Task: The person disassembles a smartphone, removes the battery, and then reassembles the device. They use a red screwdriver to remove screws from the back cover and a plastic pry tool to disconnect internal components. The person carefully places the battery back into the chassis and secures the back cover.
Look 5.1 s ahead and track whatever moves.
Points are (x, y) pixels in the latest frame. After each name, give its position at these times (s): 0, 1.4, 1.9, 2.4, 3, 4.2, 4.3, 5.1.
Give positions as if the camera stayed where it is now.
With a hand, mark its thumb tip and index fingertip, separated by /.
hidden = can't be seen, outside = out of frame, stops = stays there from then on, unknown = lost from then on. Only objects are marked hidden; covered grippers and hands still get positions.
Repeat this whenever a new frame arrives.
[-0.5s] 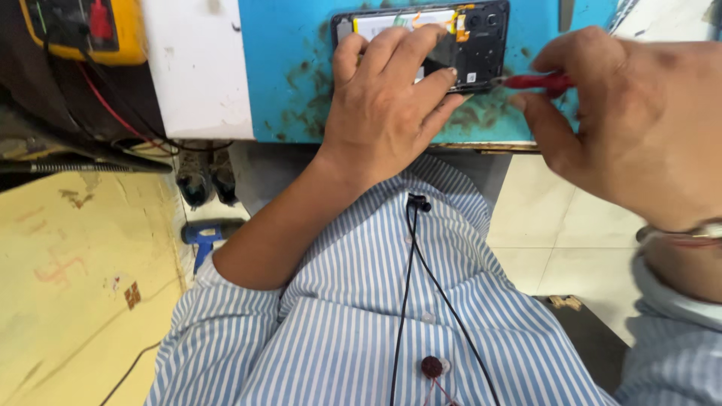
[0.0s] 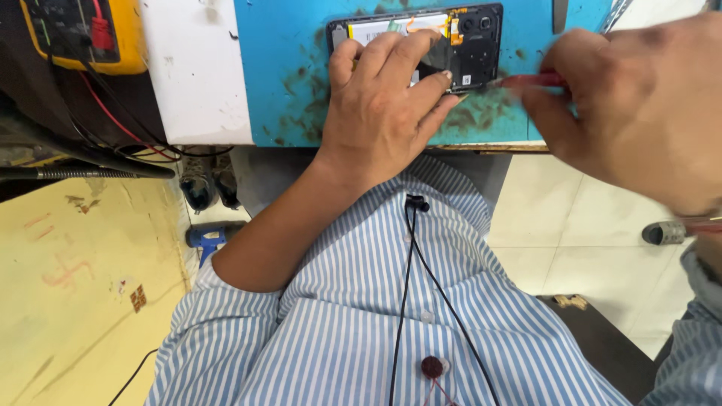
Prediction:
red screwdriver: (541, 81) outside (298, 4) (467, 37) (486, 59) (501, 71) (500, 73) (515, 72)
small thin pry pick: (463, 96) (373, 81) (299, 59) (381, 47) (402, 61) (425, 64) (429, 65) (440, 67)
left hand: (445, 104)/(442, 79) (384, 98)/(371, 88) (299, 75)/(267, 55) (376, 68)/(368, 49) (389, 82)/(388, 66) (411, 83)/(412, 64) (416, 84)/(416, 65) (421, 85)/(426, 62)
right hand: (526, 98)/(558, 85) outside outside (487, 40)/(537, 6) (502, 64)/(548, 40) (508, 79)/(559, 51) (502, 77)/(554, 42) (533, 78)/(592, 28)

